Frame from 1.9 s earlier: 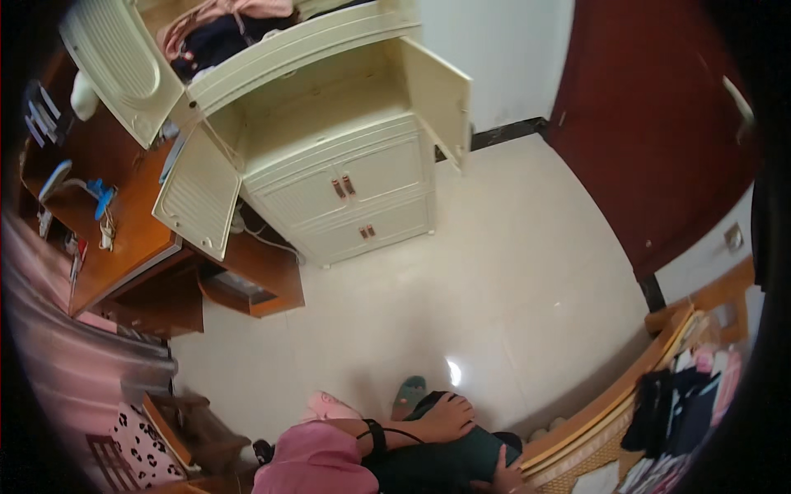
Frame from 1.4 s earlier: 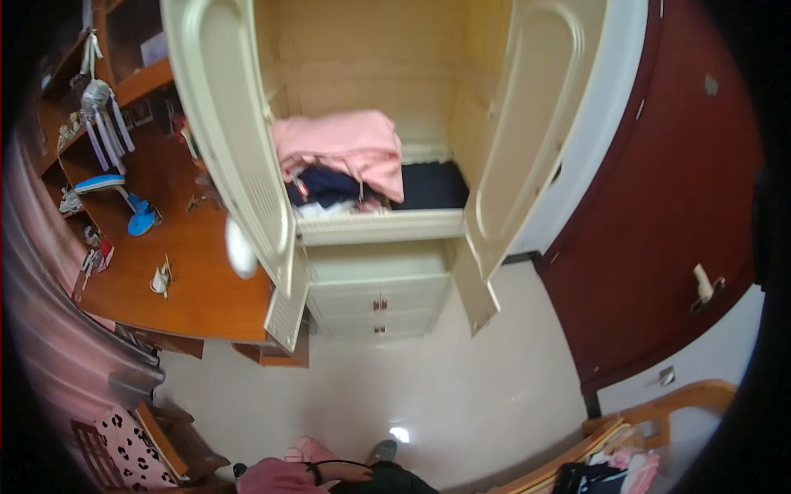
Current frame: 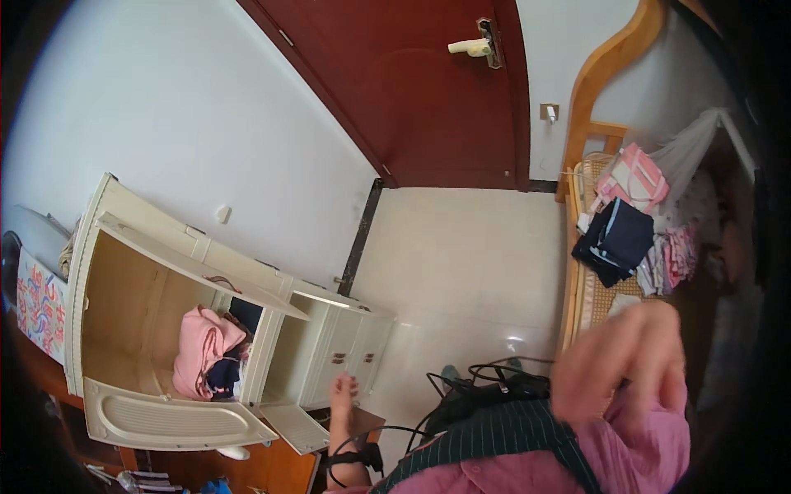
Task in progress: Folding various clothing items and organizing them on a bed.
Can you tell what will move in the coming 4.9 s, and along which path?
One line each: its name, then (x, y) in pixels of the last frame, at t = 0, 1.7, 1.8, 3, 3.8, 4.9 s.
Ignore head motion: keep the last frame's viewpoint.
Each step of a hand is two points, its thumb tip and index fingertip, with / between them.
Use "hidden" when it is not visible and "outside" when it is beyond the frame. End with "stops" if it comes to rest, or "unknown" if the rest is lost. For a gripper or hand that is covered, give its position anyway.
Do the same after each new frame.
navy blue trousers: (246, 314) (246, 314) (246, 314) (246, 314) (246, 314) (243, 292)
left hand: (347, 377)/(349, 375) (259, 306)/(249, 312) (259, 307)/(248, 312) (275, 315)/(252, 297) (276, 308)/(261, 290) (262, 302)/(254, 284)
right hand: (672, 397)/(619, 424) (429, 455)/(417, 443) (433, 443)/(422, 433) (429, 393)/(426, 387) (430, 394)/(431, 387) (419, 397)/(421, 390)

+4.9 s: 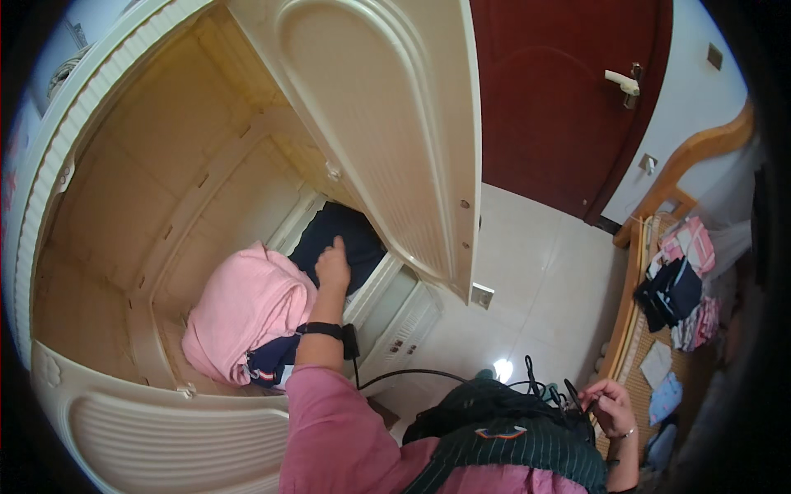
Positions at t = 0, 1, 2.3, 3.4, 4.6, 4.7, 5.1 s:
navy blue trousers: (340, 245) (581, 343) (691, 365) (701, 375) (727, 293) (731, 303) (729, 284)
left hand: (342, 262)/(337, 236) (541, 366)/(546, 342) (624, 365)/(620, 329) (684, 359)/(681, 339) (710, 292)/(709, 273) (713, 298)/(713, 278) (726, 229)/(724, 211)
right hand: (602, 397)/(592, 392) (612, 381)/(616, 338) (701, 378)/(692, 362) (705, 372)/(701, 355) (728, 311)/(740, 276) (728, 313)/(739, 280) (749, 282)/(753, 275)

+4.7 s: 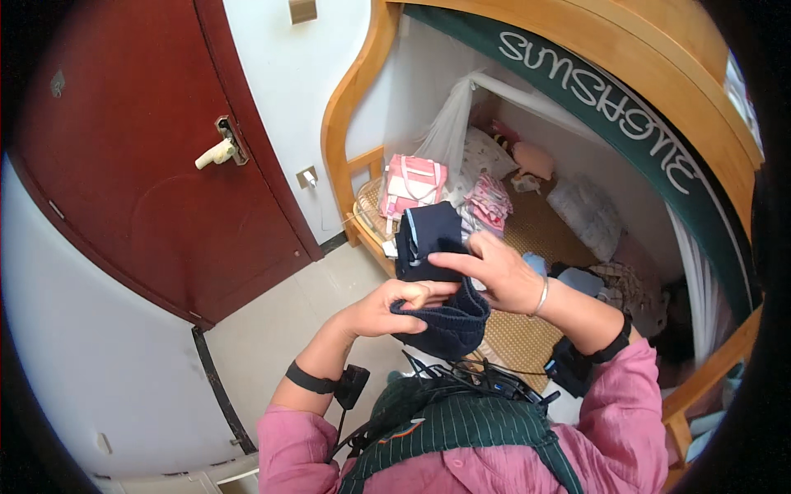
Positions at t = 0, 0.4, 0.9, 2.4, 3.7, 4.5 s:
navy blue trousers: (447, 319) (432, 279) (388, 243) (440, 412) (418, 344) (404, 253)
left hand: (422, 322)/(400, 306) (375, 226)/(349, 220) (338, 200)/(333, 187) (464, 437)/(455, 430) (406, 346)/(402, 336) (386, 308)/(358, 290)
right hand: (471, 286)/(449, 252) (475, 217)/(478, 196) (445, 177)/(439, 167) (481, 363)/(464, 374) (429, 324)/(429, 326) (418, 218)/(420, 179)

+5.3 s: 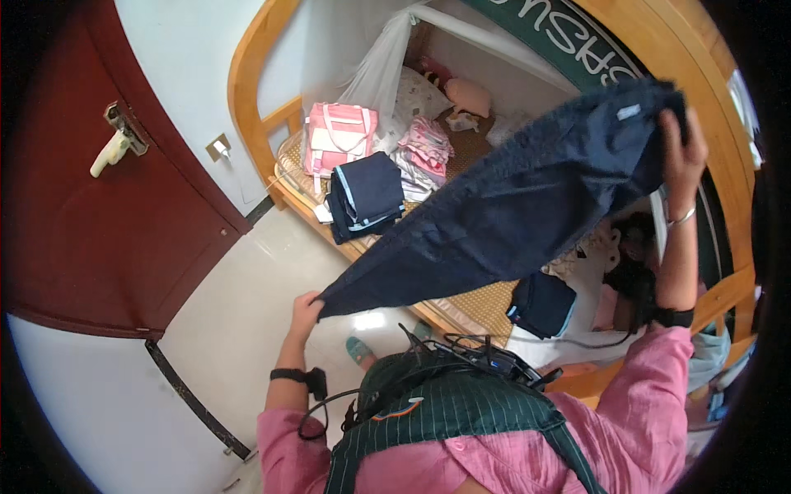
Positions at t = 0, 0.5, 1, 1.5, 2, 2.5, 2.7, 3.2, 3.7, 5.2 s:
navy blue trousers: (507, 212) (472, 271) (468, 260) (452, 270) (470, 260) (465, 269) (458, 273) (461, 274) (469, 273) (444, 278)
left hand: (323, 303)/(325, 302) (313, 305)/(315, 305) (357, 264)/(356, 272) (377, 266)/(378, 273) (445, 280)/(445, 270) (418, 287)/(413, 283) (424, 290)/(417, 285) (457, 283)/(453, 263) (460, 281)/(465, 271) (455, 285)/(447, 273)
right hand: (665, 114)/(668, 102) (572, 228)/(581, 227) (550, 252)/(557, 251) (412, 282)/(415, 275) (460, 275)/(460, 274) (442, 281)/(447, 272) (426, 288)/(427, 282) (490, 281)/(504, 281) (496, 278)/(498, 275) (454, 287)/(451, 282)

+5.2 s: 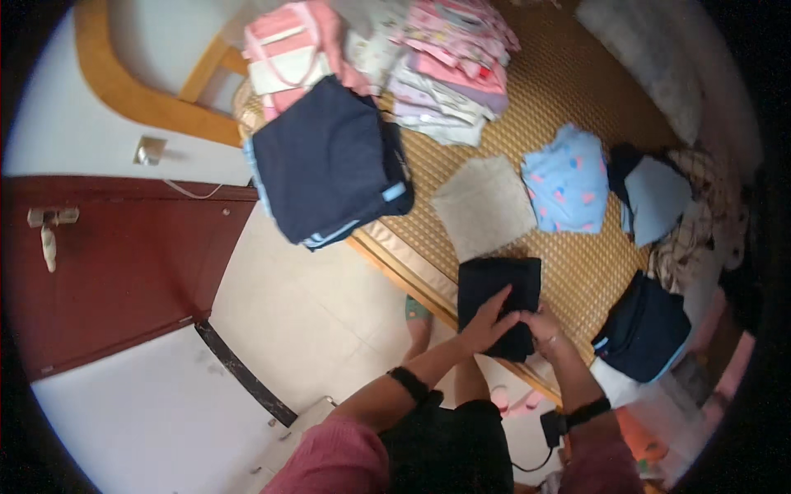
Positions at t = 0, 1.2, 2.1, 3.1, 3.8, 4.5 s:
navy blue trousers: (498, 303) (337, 145) (345, 128) stops
left hand: (514, 317)/(508, 285) (361, 406)/(356, 385) outside outside outside outside
right hand: (515, 313)/(515, 296) (358, 209)/(313, 186) (366, 352)/(358, 326) (345, 488)/(336, 476) outside/(321, 488) outside

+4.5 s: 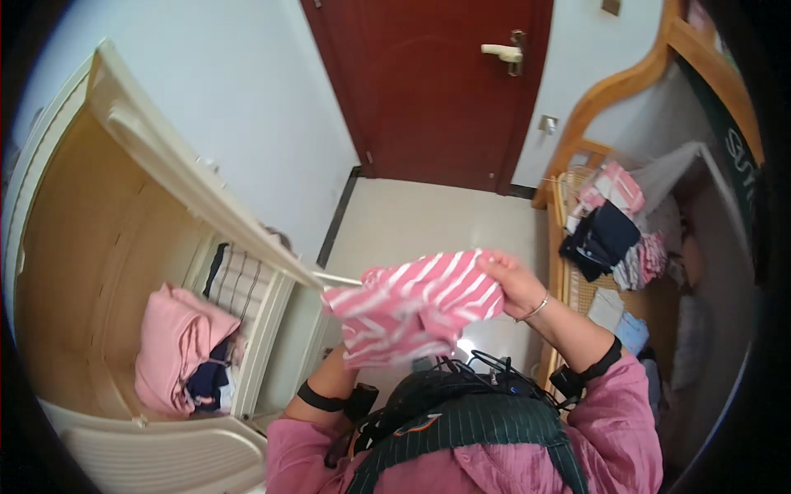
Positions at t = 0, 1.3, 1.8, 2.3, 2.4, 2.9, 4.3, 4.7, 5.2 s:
pink and white striped shorts: (414, 306) (628, 260) (623, 261) (642, 265) (625, 269) (629, 312) (660, 254) stops
left hand: (373, 281)/(403, 266) (664, 240)/(664, 195) (670, 212)/(668, 213) (658, 229)/(659, 224) (656, 260)/(659, 254) (638, 278)/(645, 302) (604, 259)/(593, 281) (597, 259)/(583, 277) (542, 293)/(531, 300)
right hand: (477, 269)/(463, 266) (692, 248)/(681, 236) (681, 269)/(683, 258) (674, 252)/(670, 260) (666, 258)/(660, 264) (650, 309)/(654, 295) (649, 253)/(657, 256) (652, 250)/(653, 255) (624, 291)/(621, 290)

